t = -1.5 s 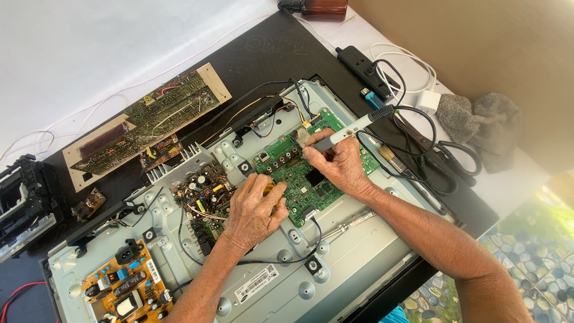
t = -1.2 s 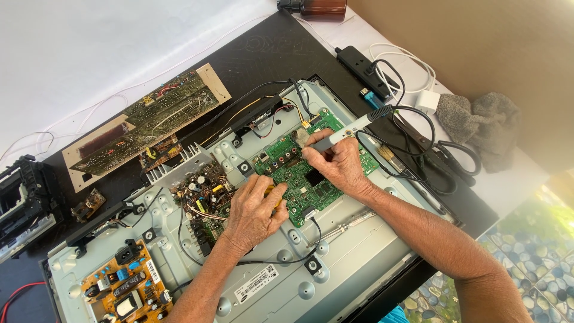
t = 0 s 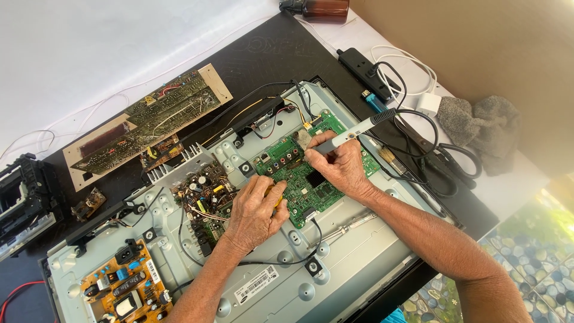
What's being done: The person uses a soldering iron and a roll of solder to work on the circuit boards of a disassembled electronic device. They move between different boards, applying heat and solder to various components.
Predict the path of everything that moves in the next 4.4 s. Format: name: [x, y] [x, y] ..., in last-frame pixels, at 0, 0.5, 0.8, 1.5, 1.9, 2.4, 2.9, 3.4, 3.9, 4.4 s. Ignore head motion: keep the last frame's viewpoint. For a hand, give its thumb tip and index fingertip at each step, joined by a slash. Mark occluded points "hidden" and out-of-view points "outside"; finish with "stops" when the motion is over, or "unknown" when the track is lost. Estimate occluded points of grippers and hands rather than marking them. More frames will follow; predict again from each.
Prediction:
yellow solder spool: [272, 193] [270, 190] [270, 190] [273, 191] [272, 191] [269, 187] [270, 187] [269, 183] stops
left hand: [283, 198]/[285, 184] [283, 196]/[288, 185] [282, 197]/[287, 186] [283, 199]/[290, 188] [281, 197]/[289, 186] [277, 194]/[283, 186] [275, 195]/[282, 189] [271, 195]/[279, 189] stops

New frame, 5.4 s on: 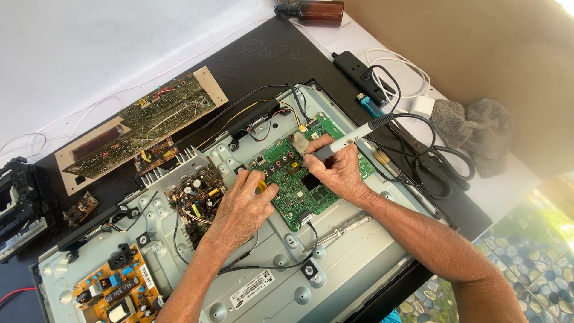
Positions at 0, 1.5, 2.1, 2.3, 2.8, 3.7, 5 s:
white and grey soldering iron: [345, 140] [346, 138] [347, 138] [343, 139] [343, 139] [350, 148] outside
yellow solder spool: [261, 187] [260, 187] [261, 187] [260, 187] [258, 187] [128, 294] outside
left hand: [264, 197]/[272, 192] [265, 198]/[273, 187] [265, 197]/[272, 188] [264, 196]/[272, 187] [263, 196]/[272, 184] [144, 288]/[126, 258] outside/[122, 309]
right hand: [307, 154]/[308, 156] [305, 153]/[306, 154] [304, 153]/[305, 154] [303, 154]/[306, 155] [300, 153]/[302, 152] [309, 151]/[313, 143] [145, 319]/[141, 319]

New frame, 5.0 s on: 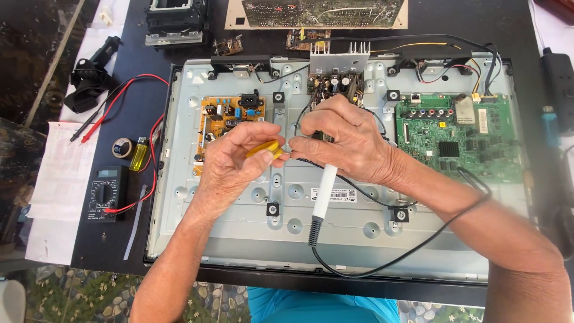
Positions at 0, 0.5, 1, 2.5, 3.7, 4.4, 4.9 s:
white and grey soldering iron: [326, 184] [331, 170] [360, 137] [394, 121] [396, 125] [396, 125] [389, 128]
yellow solder spool: [264, 151] [267, 156] [264, 157] [284, 141] [292, 143] stops
left hand: [274, 155]/[278, 129] [280, 164]/[279, 134] [269, 167]/[275, 140] [284, 154]/[296, 125] [296, 154]/[304, 130] [296, 153]/[302, 131] [294, 147]/[298, 127]
right hand: [292, 149]/[292, 146] [290, 139]/[288, 139] [308, 137]/[305, 140] [343, 133]/[347, 119] [350, 128]/[353, 126] [351, 128]/[354, 125] [346, 131]/[351, 128]

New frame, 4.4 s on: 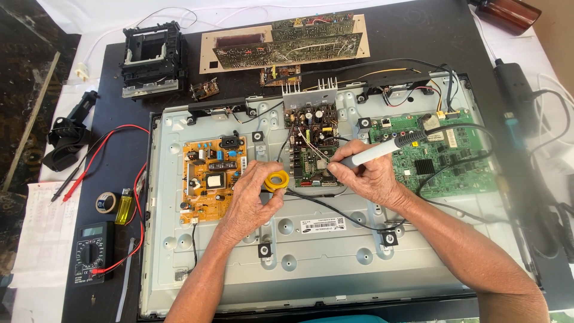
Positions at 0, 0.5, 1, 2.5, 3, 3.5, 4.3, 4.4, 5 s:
white and grey soldering iron: [370, 154] [364, 158] [360, 167] [366, 158] [368, 156] [386, 147] [249, 168] [245, 162] [233, 164]
yellow solder spool: [275, 180] [272, 179] [272, 179] [270, 177] [269, 178] [251, 178] [173, 215] [171, 216] [168, 221]
left hand: [280, 190]/[283, 169] [277, 185]/[279, 166] [277, 184]/[277, 166] [275, 181]/[273, 165] [276, 182]/[273, 168] [257, 182]/[254, 167] [185, 214]/[169, 208] [182, 214]/[165, 209] [180, 217]/[160, 212]
right hand: [328, 162]/[331, 159] [325, 165]/[329, 161] [320, 171]/[325, 166] [324, 165]/[325, 161] [327, 165]/[328, 161] [340, 156]/[340, 151] [221, 191]/[213, 176] [217, 188]/[210, 174] [208, 185]/[204, 174]

